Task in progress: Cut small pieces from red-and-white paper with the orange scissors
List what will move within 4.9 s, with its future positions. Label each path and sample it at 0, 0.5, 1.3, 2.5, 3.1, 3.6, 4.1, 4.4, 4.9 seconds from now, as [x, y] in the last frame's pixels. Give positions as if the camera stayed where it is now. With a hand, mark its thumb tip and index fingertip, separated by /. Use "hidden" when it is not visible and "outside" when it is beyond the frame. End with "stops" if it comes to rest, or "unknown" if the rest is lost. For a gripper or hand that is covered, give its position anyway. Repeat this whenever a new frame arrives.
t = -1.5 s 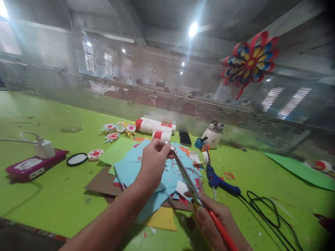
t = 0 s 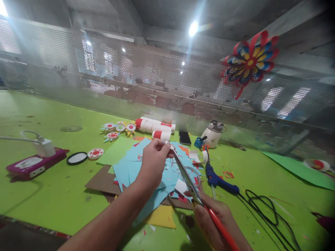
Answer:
right hand: [194, 204]/[186, 208] [199, 205]/[186, 203] [204, 211]/[187, 205] [205, 209]/[187, 202] [204, 210]/[187, 205] [204, 210]/[189, 207] [204, 209]/[189, 208] [204, 209]/[189, 207] [203, 210]/[187, 202]

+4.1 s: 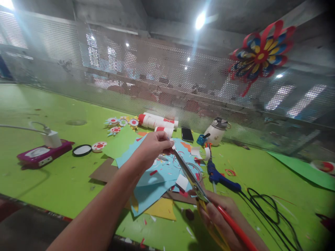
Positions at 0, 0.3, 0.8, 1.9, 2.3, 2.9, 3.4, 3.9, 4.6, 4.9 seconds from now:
orange and yellow scissors: [201, 194] [201, 194] [200, 194] [200, 193] [199, 200] [200, 191] stops
right hand: [205, 203]/[190, 202] [205, 203]/[189, 201] [204, 204]/[187, 196] [203, 201]/[190, 203] [203, 216]/[185, 203] [202, 200]/[187, 193] [200, 199]/[187, 191] [198, 200]/[186, 191] [201, 199]/[186, 194] [201, 199]/[187, 195]

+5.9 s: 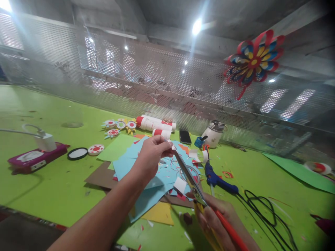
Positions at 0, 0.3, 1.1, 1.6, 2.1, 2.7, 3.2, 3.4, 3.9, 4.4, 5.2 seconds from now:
orange and yellow scissors: [198, 196] [200, 198] [201, 200] [201, 200] [201, 201] [202, 201] [200, 201] [200, 200] [197, 210] [201, 200] [200, 199]
small red-and-white paper piece: [173, 148] [173, 149] [172, 150] [172, 150] [172, 151] [172, 151] [172, 151] [171, 150] [167, 143] [170, 146] [172, 150]
left hand: [175, 143]/[170, 148] [176, 145]/[169, 147] [176, 146]/[169, 147] [176, 146]/[168, 147] [175, 148]/[169, 148] [175, 148]/[169, 148] [176, 148]/[169, 147] [175, 147]/[169, 147] [172, 141]/[165, 143] [174, 141]/[167, 145] [176, 146]/[169, 148]
right hand: [204, 206]/[187, 201] [207, 211]/[190, 204] [208, 211]/[190, 206] [207, 212]/[190, 206] [205, 211]/[190, 208] [206, 213]/[190, 212] [205, 212]/[189, 208] [204, 211]/[187, 208] [202, 223]/[187, 218] [204, 213]/[189, 204] [205, 212]/[189, 205]

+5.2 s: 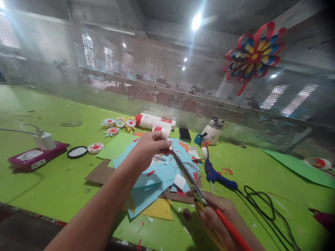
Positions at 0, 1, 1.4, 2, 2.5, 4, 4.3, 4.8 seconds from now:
right hand: [203, 207]/[187, 201] [202, 207]/[188, 201] [202, 209]/[188, 202] [201, 205]/[185, 196] [199, 204]/[185, 193] [201, 201]/[187, 194] [203, 202]/[189, 193] [202, 206]/[186, 198]

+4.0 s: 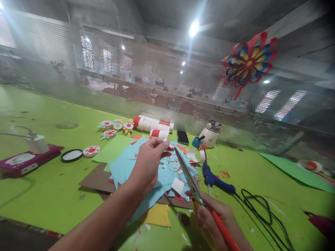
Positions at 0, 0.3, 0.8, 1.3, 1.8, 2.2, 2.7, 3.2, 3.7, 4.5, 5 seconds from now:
right hand: [200, 207]/[185, 199] [202, 207]/[187, 198] [201, 212]/[184, 203] [201, 212]/[185, 203] [202, 212]/[185, 206] [202, 211]/[185, 204] stops

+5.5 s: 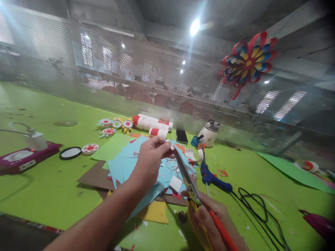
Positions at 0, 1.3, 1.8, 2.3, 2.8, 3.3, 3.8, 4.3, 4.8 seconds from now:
orange and yellow scissors: [193, 196] [193, 194] [193, 195] [194, 194] [194, 195] [194, 195] [196, 190] [196, 187] [196, 184]
small red-and-white paper piece: [172, 147] [173, 148] [173, 148] [173, 148] [173, 148] [172, 148] [173, 148] [175, 151] [177, 154]
left hand: [174, 142]/[170, 147] [174, 144]/[172, 148] [174, 144]/[171, 148] [174, 144]/[171, 148] [174, 144]/[170, 148] [174, 143]/[170, 148] [175, 144]/[171, 148] [177, 145]/[175, 150] [180, 150]/[178, 153]
right hand: [197, 205]/[182, 200] [196, 203]/[182, 200] [197, 202]/[182, 203] [197, 201]/[184, 204] [197, 201]/[183, 204] [196, 203]/[184, 208] [199, 198]/[190, 205] [197, 192]/[187, 193] [197, 191]/[189, 196]

